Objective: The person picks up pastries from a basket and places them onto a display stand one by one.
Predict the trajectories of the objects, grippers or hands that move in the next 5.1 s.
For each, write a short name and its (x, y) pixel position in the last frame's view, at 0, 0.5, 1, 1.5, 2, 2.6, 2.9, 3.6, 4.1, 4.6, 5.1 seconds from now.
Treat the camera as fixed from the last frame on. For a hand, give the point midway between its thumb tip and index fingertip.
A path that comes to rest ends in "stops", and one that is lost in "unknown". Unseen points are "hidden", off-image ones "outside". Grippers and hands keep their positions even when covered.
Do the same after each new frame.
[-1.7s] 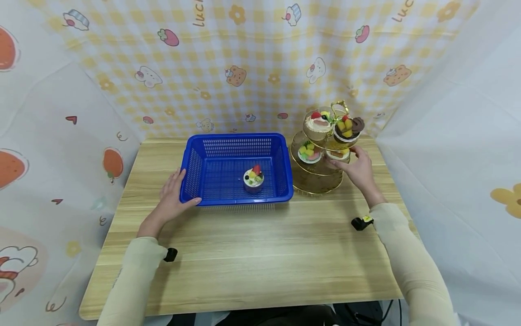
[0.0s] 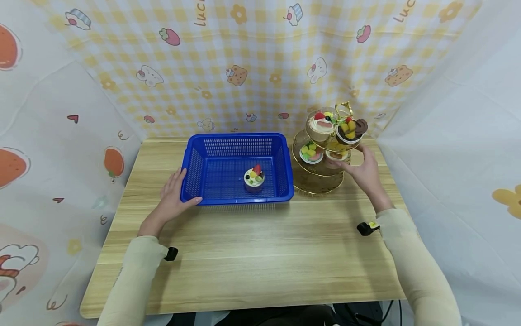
small white-topped cake with mixed fruit and blueberry: (254, 179) (254, 179) (254, 179) (254, 179) (254, 179) (254, 179) (252, 179) (252, 179) (252, 179) (249, 175) (244, 163)
right hand: (344, 152) (335, 166) (294, 178) (270, 172) (257, 168) (247, 172) (244, 175) (246, 181) (246, 180) (245, 175) (240, 160)

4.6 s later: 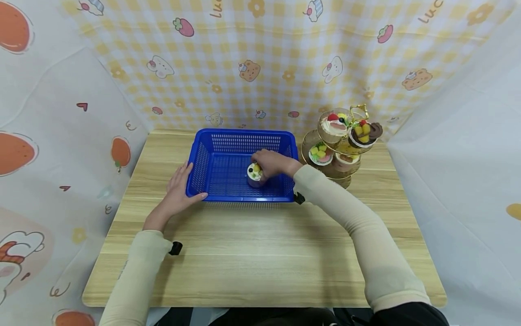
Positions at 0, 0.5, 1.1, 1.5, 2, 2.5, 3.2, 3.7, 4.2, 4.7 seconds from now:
small white-topped cake with mixed fruit and blueberry: (256, 173) (252, 161) (254, 148) (260, 146) (276, 148) (306, 161) (326, 190) (325, 197) (326, 192) (324, 189)
right hand: (252, 173) (248, 157) (250, 147) (257, 145) (275, 145) (308, 158) (330, 189) (328, 195) (327, 191) (323, 187)

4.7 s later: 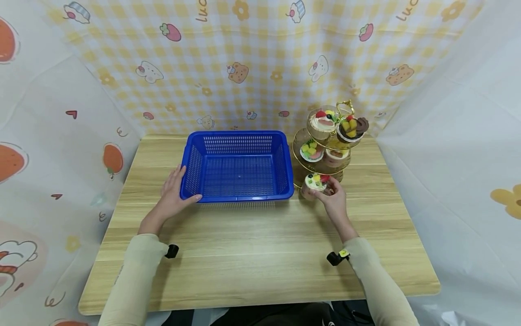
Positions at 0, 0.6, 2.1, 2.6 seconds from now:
small white-topped cake with mixed fruit and blueberry: (316, 185) (314, 182) (313, 174) (312, 173)
right hand: (315, 184) (313, 181) (311, 173) (310, 173)

